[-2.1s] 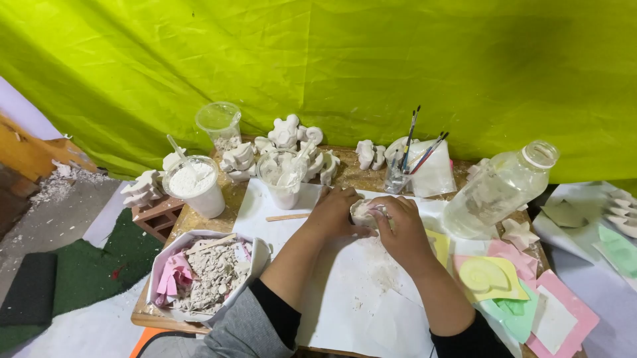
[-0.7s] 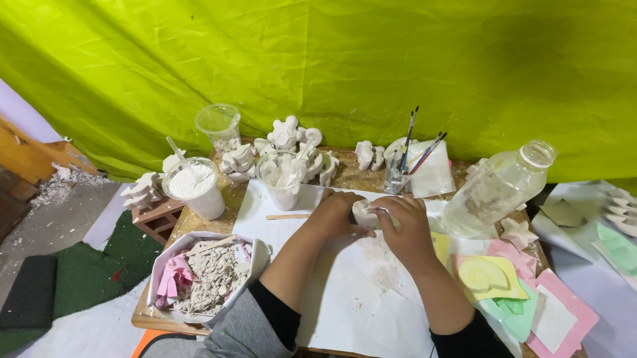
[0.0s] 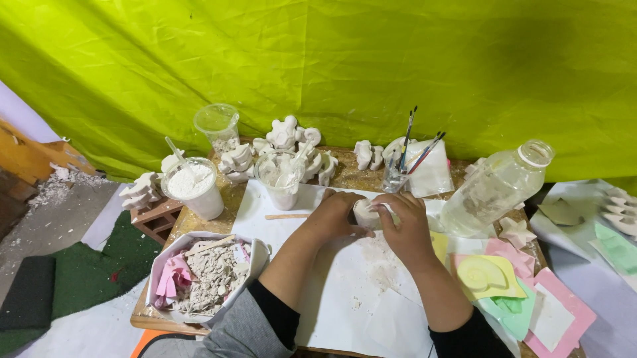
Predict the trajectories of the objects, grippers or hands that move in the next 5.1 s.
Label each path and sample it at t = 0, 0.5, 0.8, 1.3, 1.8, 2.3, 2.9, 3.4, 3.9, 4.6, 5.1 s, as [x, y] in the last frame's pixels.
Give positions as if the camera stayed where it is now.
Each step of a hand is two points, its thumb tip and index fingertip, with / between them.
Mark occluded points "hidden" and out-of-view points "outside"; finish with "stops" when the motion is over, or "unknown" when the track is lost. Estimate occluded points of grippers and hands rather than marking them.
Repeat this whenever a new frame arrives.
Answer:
left hand: [366, 239]/[367, 203] [366, 239]/[366, 205] [365, 238]/[365, 204] [367, 239]/[366, 206] [369, 240]/[365, 206] [369, 241]/[364, 207] [368, 240]/[363, 206] [362, 238]/[357, 206] [333, 204]/[340, 188] [314, 166]/[297, 153] [308, 163]/[247, 167]

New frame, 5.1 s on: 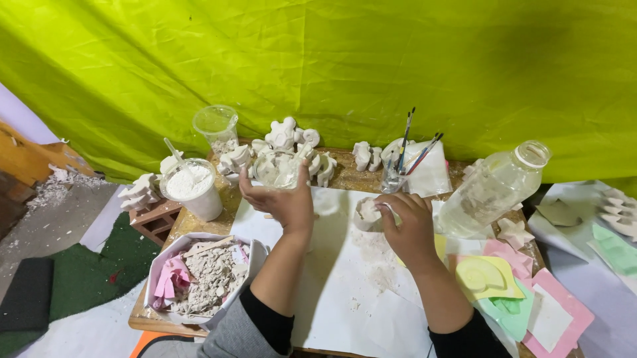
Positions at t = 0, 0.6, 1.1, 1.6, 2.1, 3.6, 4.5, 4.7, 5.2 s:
small pinkish stirring spoon: [380, 207] [380, 207] [379, 207] [379, 209] [382, 207] [391, 203] [390, 199] [391, 199] [393, 193]
plaster-smeared clear plastic cup: [277, 176] [278, 174] [295, 171] [326, 171] [332, 173] [364, 195] [364, 191] [363, 191] [355, 184]
plaster-coated white plastic spoon: [297, 163] [296, 164] [319, 154] [340, 169] [350, 171] [376, 201] [375, 201] [375, 202] hidden
left hand: [307, 164]/[246, 168] [303, 171]/[258, 172] [318, 172]/[272, 159] [341, 189]/[305, 157] [349, 187]/[313, 155] [372, 208]/[358, 167] [368, 207]/[355, 163] [372, 209]/[353, 164] [363, 202]/[341, 160]
right hand: [379, 205]/[372, 203] [378, 207]/[370, 206] [379, 206]/[373, 205] [375, 209]/[369, 206] [380, 208]/[374, 203] [399, 205]/[394, 196] [409, 199]/[400, 197] [418, 195]/[409, 193] [439, 189]/[434, 188]

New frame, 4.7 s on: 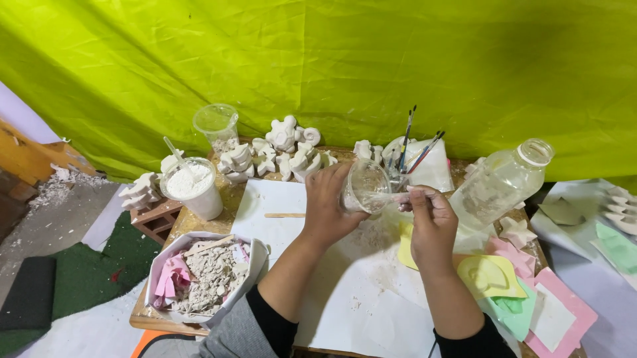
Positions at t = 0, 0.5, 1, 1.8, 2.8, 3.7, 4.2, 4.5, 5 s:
small pinkish stirring spoon: [392, 197] [394, 191] [400, 194] [391, 200] [390, 203] [382, 206] [390, 200] [380, 207] [380, 205]
plaster-smeared clear plastic cup: [364, 189] [355, 182] [337, 172] [335, 171] [291, 167] [276, 169] [272, 169] [273, 176] [273, 176]
plaster-coated white plastic spoon: [376, 200] hidden hidden hidden [307, 169] [294, 166] [290, 166] stops
left hand: [373, 207]/[354, 161] [364, 200]/[342, 158] [349, 189]/[318, 149] [348, 188]/[316, 151] [313, 173]/[267, 157] [301, 175]/[254, 164] [297, 175]/[239, 167] [293, 172]/[237, 162] [341, 191]/[354, 175]
right hand: [419, 193]/[410, 191] [441, 187]/[436, 186] [451, 188]/[445, 187] [406, 203]/[404, 198] [384, 204]/[386, 195] [381, 203]/[374, 198] [390, 199]/[384, 194] [376, 204]/[369, 200] [380, 203]/[373, 198]

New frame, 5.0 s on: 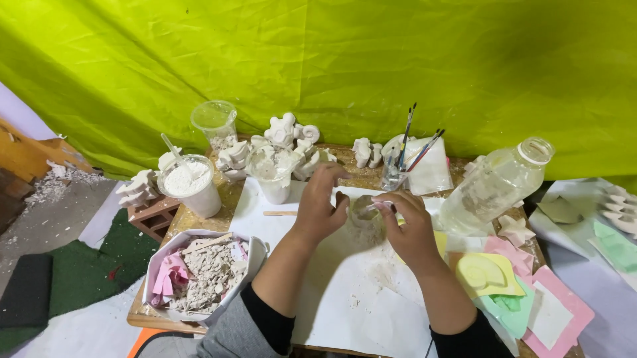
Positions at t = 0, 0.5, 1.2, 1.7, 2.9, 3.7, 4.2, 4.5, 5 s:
left hand: [339, 192]/[352, 176] [363, 233]/[358, 207] [367, 235]/[359, 205] stops
right hand: [379, 204]/[371, 199] [389, 199]/[384, 195] [385, 202]/[381, 197] [376, 203]/[373, 200] [374, 210]/[365, 210] [370, 210]/[364, 211] [374, 206]/[366, 205] [373, 212]/[367, 212] [367, 212]/[360, 213]

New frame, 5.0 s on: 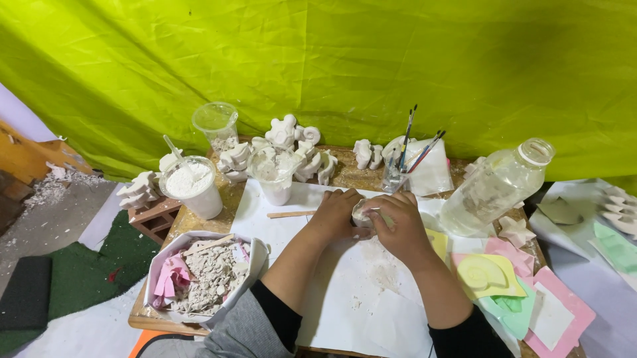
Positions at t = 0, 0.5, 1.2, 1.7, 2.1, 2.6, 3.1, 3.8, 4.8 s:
small plaster mixing cup: [362, 216] [363, 215] [371, 211] [372, 212] [372, 213] [372, 213] [364, 206] [359, 195] [358, 219]
small pinkish stirring spoon: [372, 211] [375, 209] [386, 210] [386, 210] [386, 210] [386, 210] [381, 200] [374, 184] [381, 217]
yellow spiral shell mold: [487, 275] [487, 275] [487, 275] [487, 275] [497, 278] [553, 294] [410, 270] [362, 257] [369, 260]
green mold: [511, 308] [511, 308] [511, 308] [511, 308] [512, 302] [513, 294] stops
left hand: [368, 236]/[362, 204] [369, 236]/[363, 202] [376, 235]/[370, 205] [377, 236]/[371, 206] [377, 238]/[367, 205] [377, 236]/[368, 204] [367, 224]/[361, 197] [367, 216]/[356, 190] [362, 254]/[365, 221]
right hand: [369, 210]/[361, 211] [372, 208]/[367, 208] [435, 201]/[435, 191] [498, 293]/[521, 267] [466, 285]/[490, 259] [573, 314]/[585, 288] [440, 258]/[426, 229] [369, 244]/[366, 222] [385, 224]/[383, 201]

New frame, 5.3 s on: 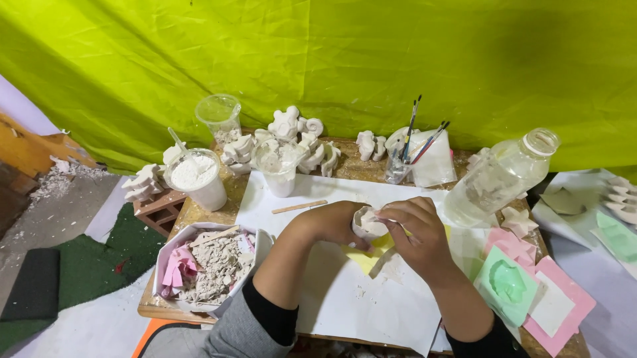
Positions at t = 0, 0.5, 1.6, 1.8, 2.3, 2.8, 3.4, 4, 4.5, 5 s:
small pinkish stirring spoon: [383, 220] [378, 221] [381, 220] [383, 222] [384, 220] [399, 223] [399, 222] [397, 219] stops
left hand: [363, 255]/[371, 222] [358, 254]/[364, 223] [349, 247]/[346, 221] [349, 244]/[343, 220] [346, 243]/[340, 217] [352, 242]/[347, 217] [352, 241]/[347, 215] [365, 230]/[361, 209] [360, 217]/[367, 205] [360, 220]/[368, 205]
right hand: [382, 216]/[374, 215] [378, 217]/[374, 217] [381, 221]/[379, 218] [381, 223]/[380, 221] [389, 222]/[389, 222] [398, 228]/[401, 226] [405, 227]/[402, 227] [404, 227]/[404, 224] [401, 218]/[403, 221] [404, 222]/[408, 223]

